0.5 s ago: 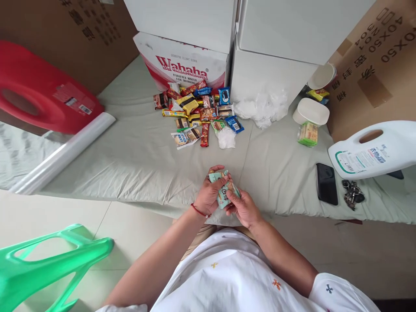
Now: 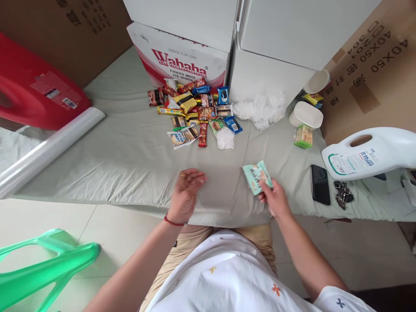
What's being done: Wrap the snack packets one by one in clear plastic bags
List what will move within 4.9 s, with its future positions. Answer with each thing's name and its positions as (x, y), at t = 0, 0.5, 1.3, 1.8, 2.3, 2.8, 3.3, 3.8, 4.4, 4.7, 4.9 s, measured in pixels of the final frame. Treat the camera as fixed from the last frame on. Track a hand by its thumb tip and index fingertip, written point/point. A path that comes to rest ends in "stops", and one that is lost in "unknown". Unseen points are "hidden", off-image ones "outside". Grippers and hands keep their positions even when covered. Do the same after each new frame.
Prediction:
mint green snack packet: (257, 177) (316, 125) (319, 130) stops
clear plastic wrap sheet: (225, 138) (225, 138) (237, 136) (225, 172) (230, 179) (243, 179) (244, 185) (229, 188) (230, 189) (231, 158) (231, 150)
left hand: (204, 180)/(196, 173) (154, 188)/(152, 183) (176, 185)/(182, 183) (227, 179)/(223, 177) (227, 179)/(222, 182) (215, 175)/(211, 179) (227, 184)/(220, 178) (225, 185)/(219, 175) (202, 189)/(201, 182) (193, 145)/(200, 144) (198, 125)/(206, 127)
right hand: (258, 179)/(261, 183) (328, 127)/(329, 132) (239, 135)/(244, 135) (228, 171)/(233, 172) (237, 177)/(237, 179) (263, 175)/(264, 178) (268, 182)/(267, 181) (239, 190)/(235, 188) (255, 155)/(257, 160) (264, 158)/(263, 163) (258, 168)/(258, 174)

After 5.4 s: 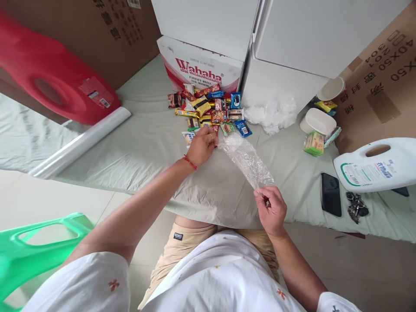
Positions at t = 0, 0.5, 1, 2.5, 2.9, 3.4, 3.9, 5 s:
clear plastic wrap sheet: (248, 161) (230, 176) (235, 179) (245, 198) (261, 181) (272, 189) (273, 199) (225, 180)
left hand: (212, 144)/(216, 146) (197, 159)/(203, 154) (212, 187)/(218, 187) (231, 188)/(236, 184) (231, 188)/(236, 183) (237, 196)/(236, 183) (230, 206)/(235, 186) (196, 187)/(200, 183)
right hand: (257, 195)/(254, 192) (248, 211)/(234, 209) (237, 216)/(224, 213) (241, 174)/(248, 183) (287, 182)/(291, 189) (306, 192)/(308, 200) (292, 179)/(289, 180) (211, 144)/(211, 144)

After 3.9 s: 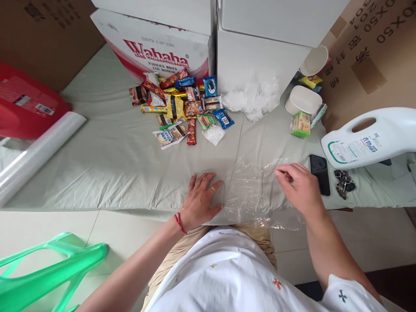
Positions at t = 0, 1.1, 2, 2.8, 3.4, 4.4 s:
clear plastic wrap sheet: (261, 192) (217, 181) (201, 180) (191, 184) (194, 184) (208, 179)
left hand: (219, 204)/(222, 183) (175, 194)/(180, 188) (150, 161)/(160, 169) (142, 187)/(137, 189) (138, 206)/(140, 212) (148, 152)/(148, 151)
right hand: (278, 170)/(275, 170) (184, 143)/(186, 142) (154, 144)/(152, 140) (170, 146)/(164, 141) (211, 152)/(217, 147) (220, 137)/(223, 138)

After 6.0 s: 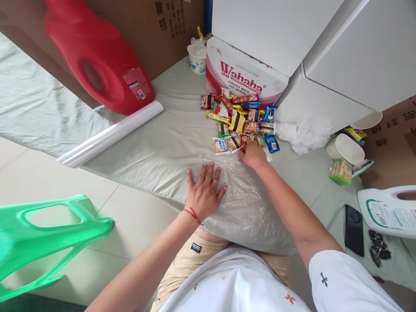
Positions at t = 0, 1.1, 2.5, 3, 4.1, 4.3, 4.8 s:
pair of dark red patterned snack bars: (244, 143) hidden (226, 190) (232, 194) stops
long yellow snack bar: (218, 118) (218, 118) (218, 118) (214, 118) (228, 193) (232, 194) (232, 194)

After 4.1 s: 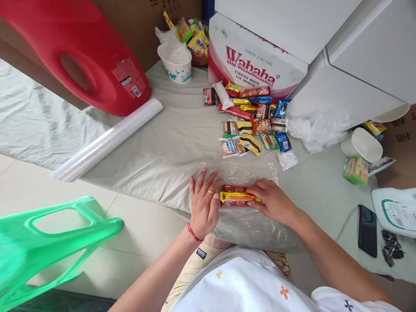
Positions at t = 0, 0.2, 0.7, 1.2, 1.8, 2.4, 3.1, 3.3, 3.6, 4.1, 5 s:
clear plastic wrap sheet: (247, 212) (247, 212) (247, 212) (247, 212) (247, 212) (257, 215) (248, 218) (245, 217) (254, 229) (248, 215) (260, 215)
pair of dark red patterned snack bars: (235, 196) (235, 196) (235, 196) (235, 196) (235, 196) (235, 196) hidden hidden hidden (243, 200) (245, 200)
long yellow snack bar: (239, 197) (243, 197) (243, 197) (243, 197) (243, 197) (243, 197) (225, 199) (224, 198) (231, 197) (241, 196) (246, 199)
long red snack bar: (236, 113) (236, 113) (231, 112) (243, 137) (246, 191) (246, 191) (227, 191) (226, 190) (233, 190) (243, 189) (246, 191)
left hand: (218, 193)/(226, 182) (232, 199)/(234, 190) (231, 197)/(233, 185) (228, 195)/(230, 185) (230, 197)/(235, 190) (232, 198)/(224, 179) (190, 199)/(191, 203) (175, 199)/(179, 203) (250, 207)/(255, 205) (233, 205)/(241, 196) (235, 212)/(242, 199)
right hand: (247, 204)/(244, 194) (250, 178)/(247, 170) (234, 109)/(238, 110) (251, 141)/(247, 136) (242, 176)/(239, 169) (238, 188)/(237, 190) (239, 207)/(228, 208) (239, 204)/(227, 207) (237, 207)/(230, 207) (267, 207)/(258, 198) (262, 235)/(252, 230)

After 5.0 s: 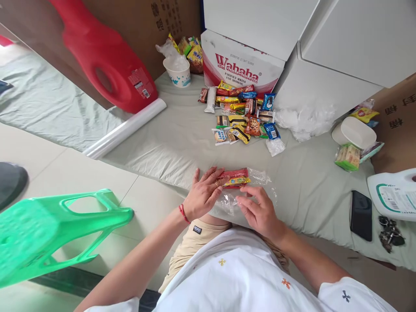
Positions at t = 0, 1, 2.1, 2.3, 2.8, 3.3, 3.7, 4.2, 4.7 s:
clear plastic wrap sheet: (244, 191) (226, 180) (229, 180) (228, 180) (232, 177) (244, 179) stops
pair of dark red patterned snack bars: (234, 181) (221, 181) hidden hidden (231, 177) hidden hidden hidden (246, 184)
long yellow snack bar: (236, 182) (224, 184) (215, 185) (216, 184) (232, 181) (221, 185) (228, 184) (237, 184) (245, 183)
long red snack bar: (235, 173) (221, 175) (212, 175) (214, 176) (230, 171) (221, 176) (222, 176) (223, 176) (245, 175)
left hand: (221, 186)/(230, 178) (189, 175)/(189, 184) (205, 174)/(200, 174) (208, 175)/(204, 184) (217, 179)/(214, 180) (211, 170)/(204, 181) (228, 170)/(224, 173) (241, 196)/(245, 184) (232, 184)/(239, 175)
right hand: (242, 203)/(233, 199) (228, 168)/(227, 170) (218, 183)/(210, 176) (222, 183)/(213, 176) (245, 181)/(237, 175) (227, 182)/(223, 171) (226, 185)/(223, 173) (239, 181)/(227, 176) (265, 178)/(256, 174)

